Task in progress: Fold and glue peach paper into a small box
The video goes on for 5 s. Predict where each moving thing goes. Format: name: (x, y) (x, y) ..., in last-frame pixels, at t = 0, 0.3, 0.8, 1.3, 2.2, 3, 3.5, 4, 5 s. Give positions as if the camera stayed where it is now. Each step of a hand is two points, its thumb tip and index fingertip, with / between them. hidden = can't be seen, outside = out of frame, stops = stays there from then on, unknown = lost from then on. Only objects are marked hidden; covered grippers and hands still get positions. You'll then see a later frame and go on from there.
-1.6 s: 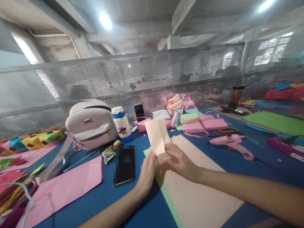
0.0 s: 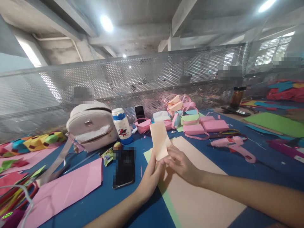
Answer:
folded peach paper box: (161, 141) (158, 140) (160, 142) (162, 139) (165, 141) (169, 137) (165, 139) (168, 141) (167, 141)
left hand: (165, 158)/(162, 145) (164, 156)/(167, 149) (160, 153)/(167, 151) (163, 159)/(163, 145) (167, 167)/(167, 145) (164, 156)/(150, 145) (161, 158)/(163, 146) (163, 163)/(166, 145) (165, 163)/(167, 145)
right hand: (164, 158)/(162, 166) (165, 156)/(162, 164) (162, 158)/(163, 165) (164, 156)/(170, 167) (165, 154)/(168, 166) (167, 152)/(160, 158) (165, 151)/(161, 159) (163, 157)/(162, 167) (163, 158)/(161, 166)

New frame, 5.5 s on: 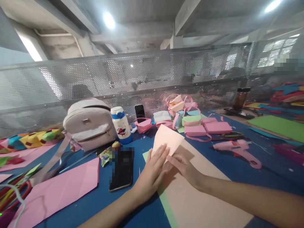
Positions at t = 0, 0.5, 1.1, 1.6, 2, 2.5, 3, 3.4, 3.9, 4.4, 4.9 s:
right hand: (166, 155)/(167, 168) (169, 151)/(162, 156) (168, 151)/(168, 165) (169, 152)/(162, 158) (169, 152)/(166, 164) (166, 157)/(168, 169) (166, 163)/(165, 177) (164, 164)/(162, 180) (164, 163)/(159, 178) (163, 160)/(162, 163) (166, 157)/(164, 158)

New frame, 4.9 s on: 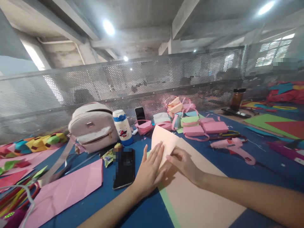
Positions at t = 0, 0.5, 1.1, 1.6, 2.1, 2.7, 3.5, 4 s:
left hand: (167, 168)/(165, 146) (170, 177)/(165, 146) (169, 174)/(165, 146) (166, 168)/(166, 147) (167, 169)/(165, 146) (168, 171)/(163, 145) (165, 165)/(154, 142) (164, 165)/(150, 139)
right hand: (165, 155)/(163, 157) (166, 155)/(163, 157) (167, 152)/(161, 152) (168, 152)/(166, 156) (167, 152)/(163, 153) (166, 153)/(163, 157) (168, 149)/(168, 156) (167, 152)/(165, 157)

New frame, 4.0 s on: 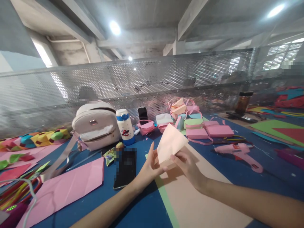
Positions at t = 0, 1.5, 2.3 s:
folded peach paper box: (171, 145) (167, 145) (161, 142)
left hand: (166, 167)/(153, 140) (166, 163)/(163, 150) (162, 160)/(158, 147)
right hand: (170, 154)/(167, 159) (170, 152)/(171, 160) (170, 150)/(173, 159)

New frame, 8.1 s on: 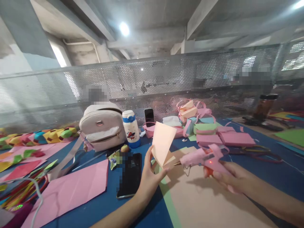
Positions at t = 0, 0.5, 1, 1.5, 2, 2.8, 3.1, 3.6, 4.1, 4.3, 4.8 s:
pink hot glue gun: (207, 158) (194, 159) (192, 159) (192, 159) (193, 158) (199, 154) (202, 154) (204, 153) (205, 152) (204, 151) (203, 150)
right hand: (211, 171)/(206, 179) (195, 167)/(194, 176) (193, 169)/(193, 177) (193, 169)/(197, 177) (194, 167)/(199, 179) (200, 163)/(209, 174) (203, 162)/(212, 174) (205, 161)/(217, 173) (206, 159)/(218, 171) (205, 159)/(216, 173) (204, 156)/(213, 170)

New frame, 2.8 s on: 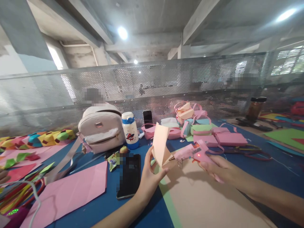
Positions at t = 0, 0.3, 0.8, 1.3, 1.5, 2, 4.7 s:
pink hot glue gun: (196, 152) (199, 152) (201, 151) (201, 150) (200, 150) (199, 148) (258, 164)
right hand: (197, 160)/(205, 171) (199, 160)/(208, 170) (201, 158)/(213, 169) (202, 157)/(213, 168) (201, 156)/(212, 169) (200, 153)/(209, 167) (286, 187)/(277, 180)

